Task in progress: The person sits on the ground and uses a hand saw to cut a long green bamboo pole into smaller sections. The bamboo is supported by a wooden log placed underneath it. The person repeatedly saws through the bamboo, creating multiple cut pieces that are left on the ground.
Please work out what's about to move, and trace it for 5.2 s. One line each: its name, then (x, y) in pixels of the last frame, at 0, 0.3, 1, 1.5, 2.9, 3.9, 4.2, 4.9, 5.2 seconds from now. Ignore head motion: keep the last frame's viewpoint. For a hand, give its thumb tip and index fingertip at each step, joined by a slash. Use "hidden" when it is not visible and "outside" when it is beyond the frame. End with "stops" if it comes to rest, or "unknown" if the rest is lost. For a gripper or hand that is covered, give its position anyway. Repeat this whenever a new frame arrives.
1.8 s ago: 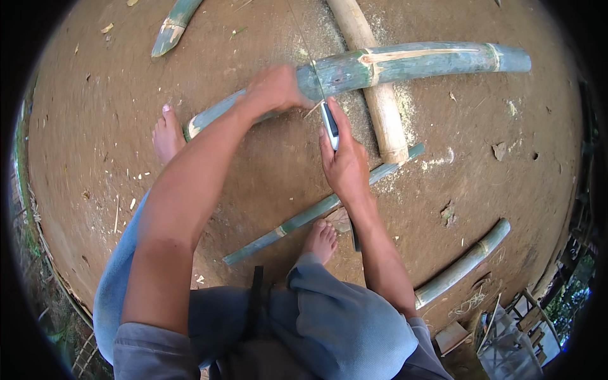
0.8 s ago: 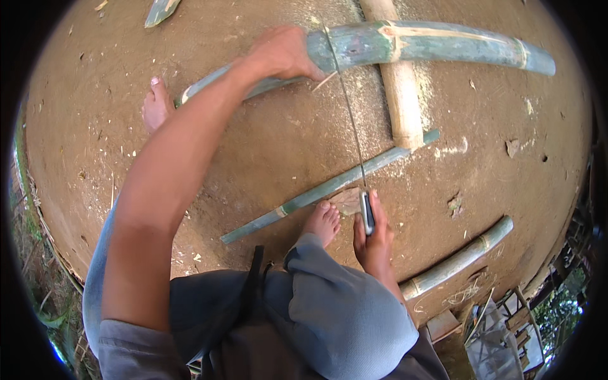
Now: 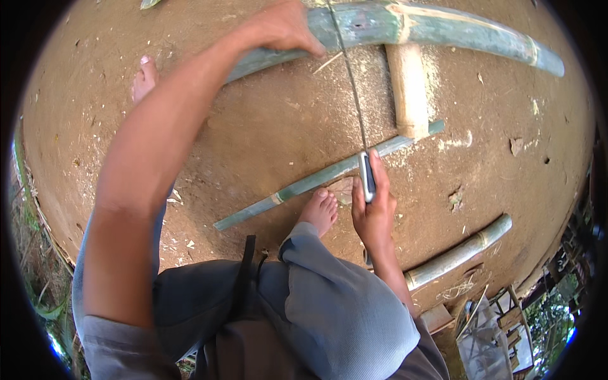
long thick green bamboo pole: (366, 24) (369, 28) (377, 29) (376, 35) (364, 20) (362, 19) (379, 29) (363, 22) (365, 32)
hand saw with black and white handle: (366, 165) (352, 85) (358, 81) (353, 66) (366, 123) (351, 112) (345, 38) (340, 53) (347, 71)
left hand: (312, 49)/(289, 32) (319, 57)/(301, 30) (321, 48)/(301, 27) (313, 50)/(295, 33) (315, 54)/(296, 32) (309, 48)/(291, 24) (310, 41)/(296, 22) (319, 58)/(303, 25) (319, 62)/(304, 27)
right hand: (352, 153)/(371, 121) (343, 115)/(362, 73) (348, 106)/(364, 70) (344, 97)/(356, 61) (354, 142)/(375, 104) (343, 138)/(357, 98) (333, 74)/(349, 32) (331, 71)/(347, 39) (338, 92)/(351, 56)

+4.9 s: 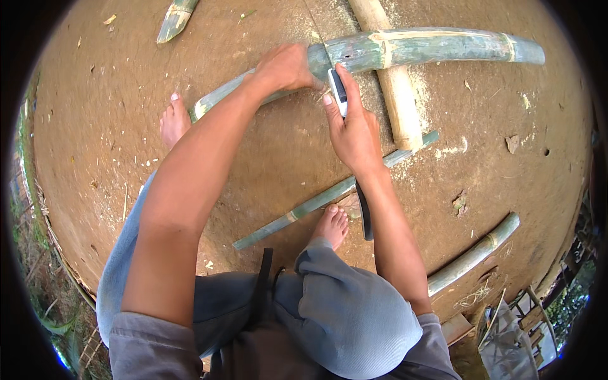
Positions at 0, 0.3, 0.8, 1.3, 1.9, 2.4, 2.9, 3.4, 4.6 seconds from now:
long thick green bamboo pole: (353, 52) (356, 60) (357, 63) (358, 63) (365, 59) (360, 63) (360, 62) (351, 50) (356, 54)
hand saw with black and white handle: (335, 83) (342, 99) (360, 164) (365, 201) (342, 88) (454, 216) (438, 222) (382, 149) (359, 131)
left hand: (318, 89)/(303, 59) (319, 92)/(304, 61) (319, 96)/(304, 57) (320, 96)/(302, 67) (322, 93)/(306, 66) (322, 95)/(303, 61) (325, 96)/(314, 54) (315, 91)/(300, 54) (318, 92)/(295, 64)
right hand: (330, 100)/(341, 70) (336, 117)/(344, 85) (354, 186)/(365, 157) (355, 202)/(367, 176) (339, 115)/(349, 81) (442, 218)/(465, 212) (426, 226)/(447, 222) (374, 170)/(391, 135) (356, 153)/(365, 114)

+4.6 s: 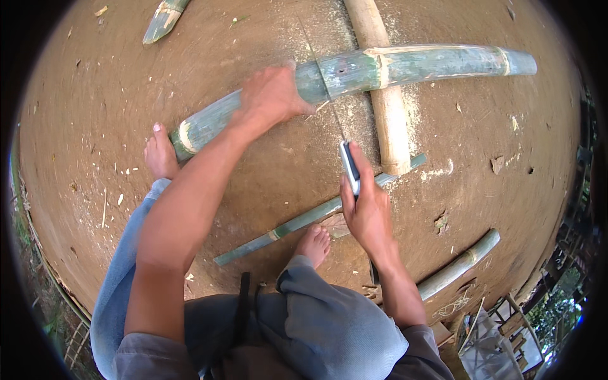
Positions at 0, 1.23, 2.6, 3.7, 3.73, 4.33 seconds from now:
long thick green bamboo pole: (350, 72) (350, 87) (359, 103) (354, 132) (353, 132) (346, 81)
hand saw with black and white handle: (348, 157) (349, 165) (420, 206) (480, 167) (478, 166) (485, 92)
left hand: (306, 111)/(284, 78) (308, 118)/(295, 82) (310, 131)/(312, 88) (310, 151)/(305, 112) (310, 151)/(305, 112) (298, 116)/(289, 74)
right hand: (343, 179)/(355, 140) (358, 201)/(352, 208) (417, 233)/(387, 233) (485, 158)/(470, 150) (485, 158)/(470, 148) (487, 83)/(470, 88)

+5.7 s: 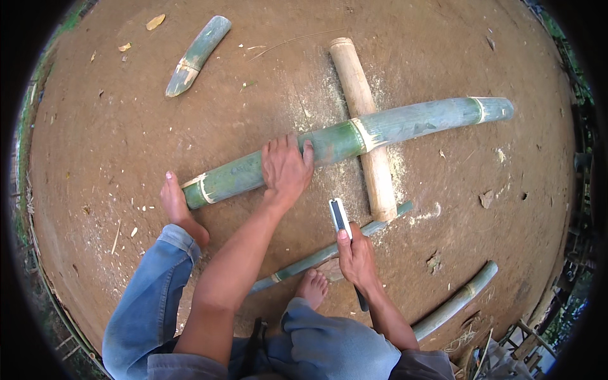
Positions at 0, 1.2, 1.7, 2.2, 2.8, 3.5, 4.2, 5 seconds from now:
hand saw with black and white handle: (337, 209) (335, 212) (336, 230) (334, 218) (333, 220) (337, 235) (335, 220) (334, 219)
left hand: (306, 144)/(294, 139) (305, 148)/(295, 140) (305, 158)/(295, 140) (304, 151)/(294, 139) (302, 153)/(294, 139) (308, 161)/(294, 143) (303, 153)/(295, 139) (303, 153)/(294, 139)
right hand: (341, 229)/(344, 238) (335, 229)/(339, 237) (332, 246)/(337, 246) (336, 233)/(340, 242) (331, 237)/(337, 241) (330, 251)/(339, 249) (333, 236)/(339, 242) (333, 233)/(339, 241)

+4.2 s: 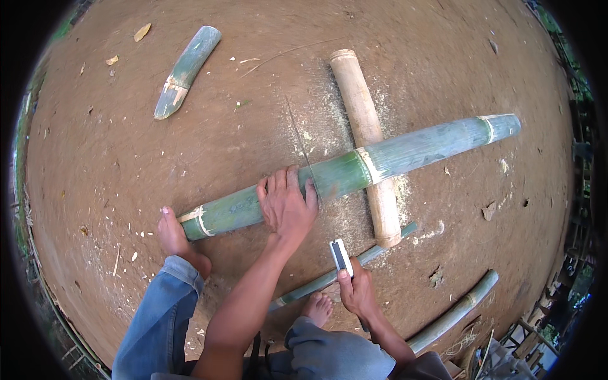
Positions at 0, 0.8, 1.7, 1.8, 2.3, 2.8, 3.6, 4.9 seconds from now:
hand saw with black and white handle: (339, 250) (339, 249) (338, 250) (341, 254) (332, 242) (340, 268) (337, 244) (355, 255)
left hand: (304, 182)/(295, 167) (304, 182)/(294, 166) (303, 177)/(292, 165) (304, 176)/(292, 165) (299, 172)/(288, 163) (296, 173)/(285, 165) (303, 172)/(290, 166) (307, 206)/(291, 172)
right hand: (338, 268)/(343, 270) (338, 266)/(343, 269) (341, 265)/(341, 269) (343, 269)/(342, 272) (336, 264)/(338, 266) (341, 280)/(341, 279) (338, 271)/(340, 270) (361, 275)/(351, 283)

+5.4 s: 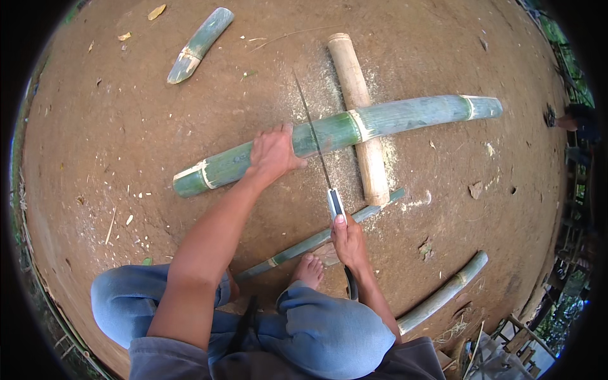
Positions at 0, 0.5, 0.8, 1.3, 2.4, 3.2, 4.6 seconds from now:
hand saw with black and white handle: (334, 199) (333, 207) (331, 196) (331, 199) (334, 213) (340, 222) (333, 206)
left hand: (302, 162)/(287, 133) (304, 133)/(292, 135) (300, 133)/(291, 137) (299, 129)/(290, 136) (299, 130)/(289, 137) (303, 165)/(287, 133) (300, 158)/(285, 132)
right hand: (337, 214)/(335, 225) (333, 221)/(334, 231) (334, 213)/(333, 222) (334, 214)/(332, 222) (336, 223)/(333, 233) (339, 230)/(336, 236) (337, 223)/(334, 232)

